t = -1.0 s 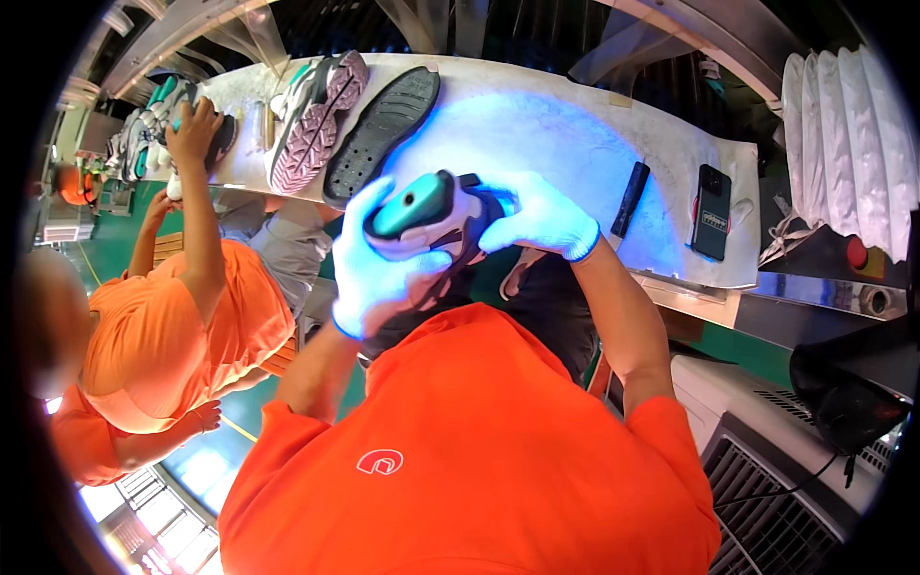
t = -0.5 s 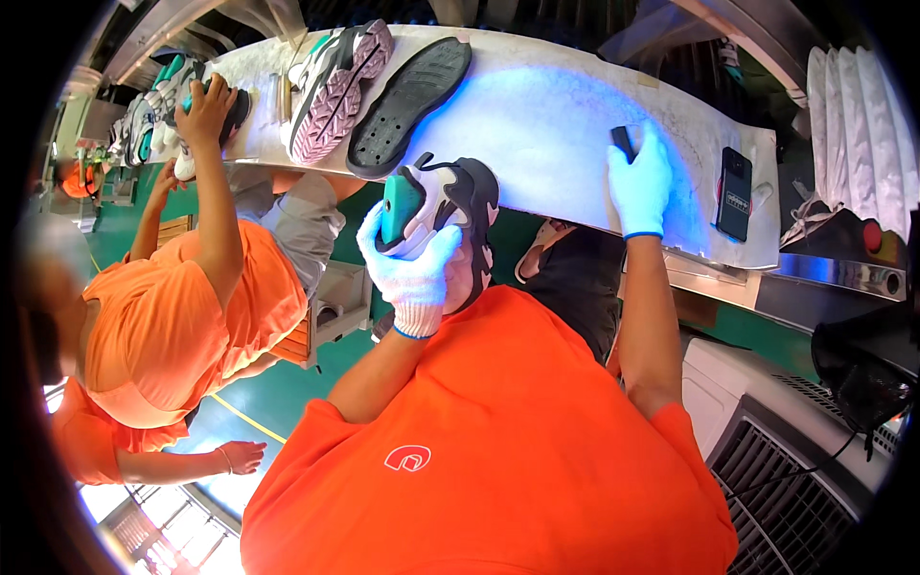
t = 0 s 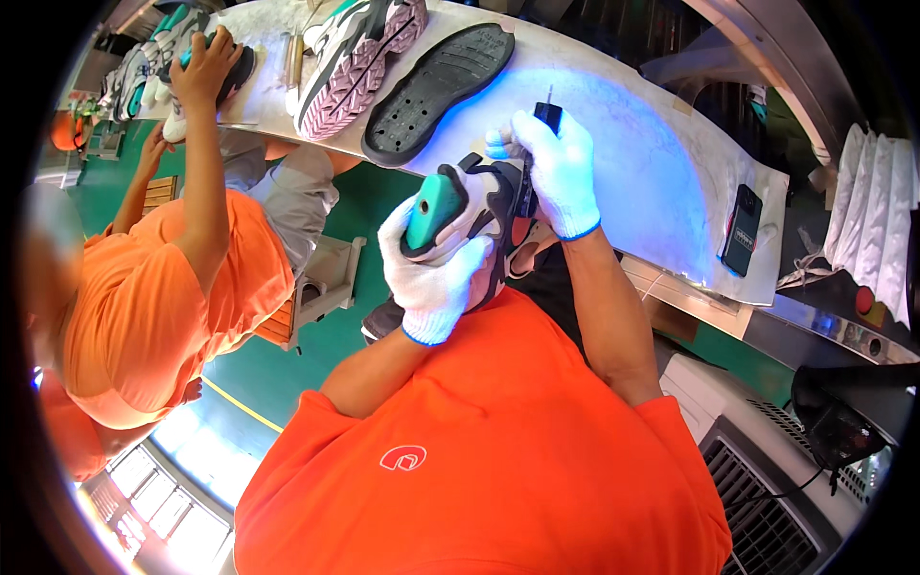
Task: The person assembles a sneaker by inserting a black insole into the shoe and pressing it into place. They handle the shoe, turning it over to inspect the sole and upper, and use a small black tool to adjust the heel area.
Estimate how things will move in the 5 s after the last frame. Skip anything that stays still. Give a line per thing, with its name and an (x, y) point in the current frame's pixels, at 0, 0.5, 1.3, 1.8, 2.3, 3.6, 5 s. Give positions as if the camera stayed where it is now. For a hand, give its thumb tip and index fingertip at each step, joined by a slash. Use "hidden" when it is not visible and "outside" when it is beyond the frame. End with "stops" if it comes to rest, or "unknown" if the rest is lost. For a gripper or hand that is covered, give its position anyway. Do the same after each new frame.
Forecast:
white and black sneaker on a green last: (463, 223) (474, 222) (478, 222) (481, 226) (479, 216) (472, 209) (500, 220)
small black tool with a needle tip: (536, 158) (537, 156) (537, 157) (521, 164) (518, 156) (531, 172) (561, 192)
left hand: (484, 242)/(418, 198) (495, 245)/(430, 203) (493, 247)/(433, 205) (501, 258)/(445, 217) (492, 248)/(434, 208) (479, 234)/(426, 185) (500, 252)/(477, 217)
right hand: (521, 116)/(511, 123) (517, 126)/(513, 135) (516, 124)/(506, 135) (480, 150)/(490, 151) (481, 142)/(477, 152) (504, 139)/(496, 147) (551, 138)/(533, 142)

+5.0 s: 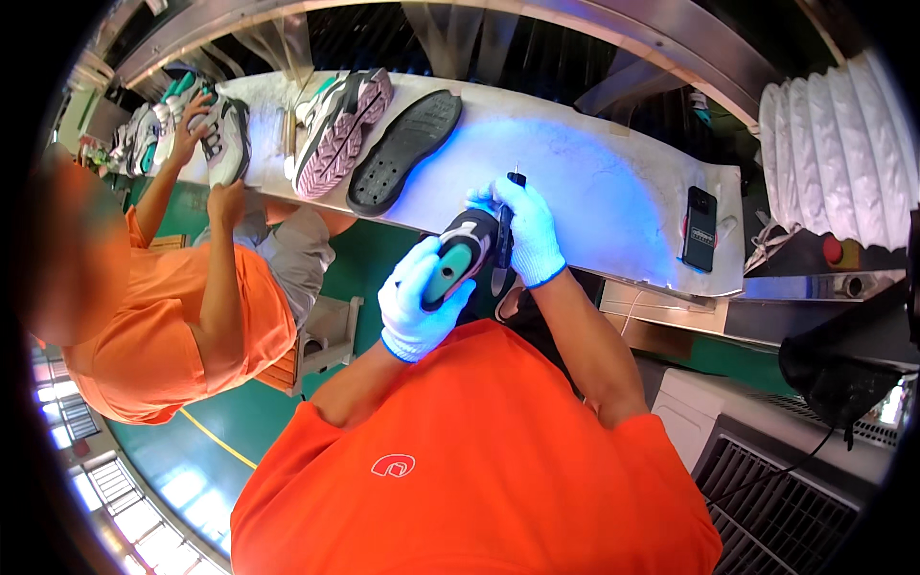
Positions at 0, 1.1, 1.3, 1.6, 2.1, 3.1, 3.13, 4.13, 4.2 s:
white and black sneaker on a green last: (463, 254) (457, 260) (460, 268) (490, 243) (517, 216) stops
small black tool with a needle tip: (507, 221) (483, 212) (466, 222) (553, 204) (585, 227) (585, 223) (584, 222) (603, 186) (604, 184)
left hand: (467, 282)/(438, 249) (465, 291)/(446, 279) (462, 287)/(449, 271) (504, 282)/(525, 264) (519, 268)/(535, 229) (547, 262)/(558, 232) (545, 263)/(557, 233) (533, 271)/(538, 245) (533, 272)/(537, 247)
right hand: (501, 180)/(486, 186) (443, 200)/(448, 210) (432, 224)/(445, 222) (517, 180)/(505, 187) (586, 189)/(567, 190) (563, 197)/(548, 189) (561, 196)/(545, 189) (565, 149)/(571, 139) (535, 149)/(520, 151)

